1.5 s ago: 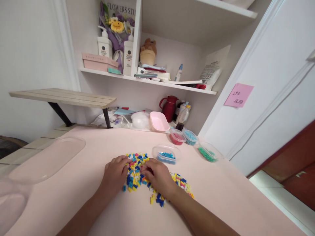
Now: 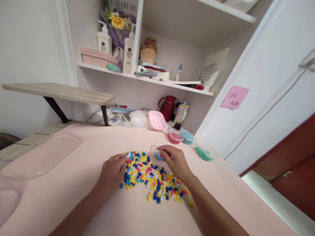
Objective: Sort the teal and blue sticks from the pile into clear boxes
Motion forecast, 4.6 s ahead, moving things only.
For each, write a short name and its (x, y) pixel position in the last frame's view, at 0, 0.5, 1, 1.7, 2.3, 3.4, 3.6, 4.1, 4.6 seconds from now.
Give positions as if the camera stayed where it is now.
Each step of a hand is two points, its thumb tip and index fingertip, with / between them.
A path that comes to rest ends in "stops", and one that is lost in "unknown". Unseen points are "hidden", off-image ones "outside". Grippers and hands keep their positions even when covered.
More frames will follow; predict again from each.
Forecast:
teal stick: hidden hidden (142, 181) (144, 172) (145, 171) (162, 148) hidden hidden hidden
right hand: (161, 151)/(157, 151) (144, 182)/(139, 181) (145, 182)/(142, 184) (147, 171)/(146, 172) (149, 169)/(144, 170) (162, 150)/(162, 151) (172, 145)/(171, 142) (139, 182)/(129, 176) (141, 190)/(138, 188)

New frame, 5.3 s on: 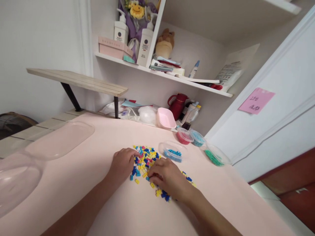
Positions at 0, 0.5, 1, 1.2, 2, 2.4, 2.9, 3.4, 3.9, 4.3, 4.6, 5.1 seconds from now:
teal stick: hidden hidden hidden hidden hidden (148, 174) (149, 175) (163, 154) hidden hidden hidden hidden
teal stick: hidden hidden hidden hidden hidden hidden hidden (149, 174) (149, 174) (149, 175) (150, 175) (178, 146)
right hand: (151, 179)/(150, 180) (148, 180)/(148, 181) (180, 145)/(177, 143) (167, 156)/(161, 155) (156, 165)/(151, 166) (151, 176)/(145, 173) (152, 175)/(147, 174) (164, 156)/(164, 154) (175, 150)/(170, 148) (153, 177)/(147, 174) (152, 177)/(148, 175) (181, 147)/(179, 143)

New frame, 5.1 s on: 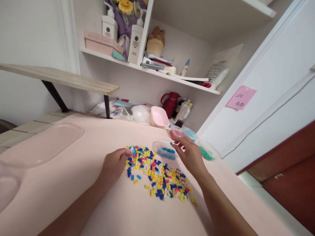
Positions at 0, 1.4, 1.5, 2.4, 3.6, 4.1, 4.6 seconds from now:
pile of small multicolored sticks: (157, 174) (157, 174) (157, 174) (157, 174) (158, 163) (152, 175) (150, 177)
left hand: (124, 157)/(132, 156) (125, 157)/(132, 157) (125, 157)/(133, 157) (125, 157)/(133, 157) (124, 156)/(131, 155) (124, 156)/(131, 155) (135, 160)/(143, 159)
right hand: (174, 144)/(171, 141) (176, 144)/(174, 137) (174, 145)/(171, 138) (132, 184)/(133, 179) (137, 184)/(131, 164) (148, 167)/(144, 170) (147, 168)/(141, 166)

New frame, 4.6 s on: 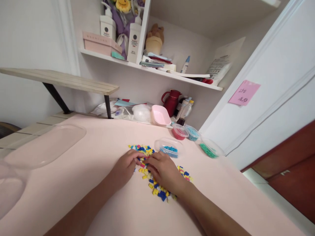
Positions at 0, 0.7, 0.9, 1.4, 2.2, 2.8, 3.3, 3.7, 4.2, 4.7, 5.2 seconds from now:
teal stick: hidden hidden hidden hidden (130, 167) (130, 167) (130, 167) (130, 167) (144, 173) (145, 172) (178, 138)
pile of small multicolored sticks: (153, 176) (159, 175) (159, 175) (159, 175) (152, 176) (159, 177) stops
left hand: (137, 159)/(145, 158) (119, 150)/(125, 147) (120, 151)/(126, 148) (122, 152)/(128, 150) (121, 154)/(128, 151) (121, 154)/(127, 151) (121, 154)/(128, 151) (121, 154)/(128, 151) (122, 153)/(128, 151) stops
right hand: (149, 167)/(144, 165) (155, 165)/(151, 167) (157, 162)/(155, 163) (171, 145)/(167, 141) (148, 170)/(146, 175) (137, 183)/(130, 172) (137, 183)/(128, 168) (144, 173)/(137, 169) (148, 169)/(141, 170) (148, 171)/(143, 174) (179, 139)/(177, 137)

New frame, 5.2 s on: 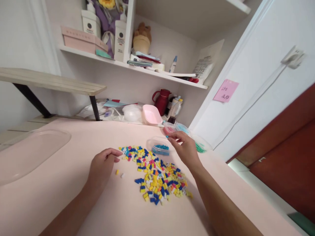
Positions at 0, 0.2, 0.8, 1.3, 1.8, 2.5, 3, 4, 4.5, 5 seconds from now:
pile of small multicolored sticks: (156, 174) (156, 174) (156, 174) (150, 179) (149, 178) (150, 181) stops
left hand: (113, 157)/(120, 155) (114, 157)/(121, 156) (120, 162)/(129, 154) (119, 164)/(131, 157) (120, 166)/(135, 164) (117, 167)/(128, 171) (119, 173)/(135, 164) (116, 159)/(125, 156) (121, 166)/(131, 155) (124, 167)/(134, 168)
right hand: (169, 138)/(167, 136) (170, 137)/(166, 133) (138, 170)/(131, 165) (138, 171)/(130, 166) (141, 166)/(137, 167) (138, 170)/(133, 170) (143, 161)/(138, 164) (163, 141)/(159, 141) (144, 160)/(138, 152) (144, 161)/(136, 158)

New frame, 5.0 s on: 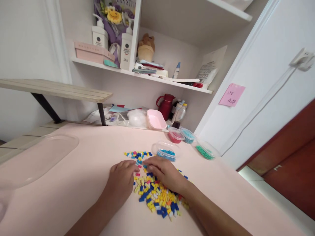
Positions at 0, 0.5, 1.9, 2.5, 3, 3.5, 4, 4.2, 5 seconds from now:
teal stick: (145, 166) (145, 167) (144, 174) (167, 147) hidden hidden hidden hidden hidden
teal stick: hidden hidden hidden (140, 162) (140, 162) (140, 162) (141, 164) (146, 170) (155, 157)
left hand: (130, 173)/(140, 174) (129, 174)/(141, 169) (128, 168)/(136, 169) (128, 171)/(135, 163) (129, 172)/(137, 164) (129, 174)/(139, 167) (126, 175)/(138, 167) (127, 174)/(139, 169) (128, 172)/(139, 173)
right hand: (150, 167)/(142, 164) (150, 169)/(144, 166) (147, 177)/(142, 173) (169, 148)/(166, 148) (160, 158)/(153, 157) (150, 168)/(143, 164) (150, 167)/(142, 163) (151, 170)/(145, 167) (159, 157)/(155, 158)

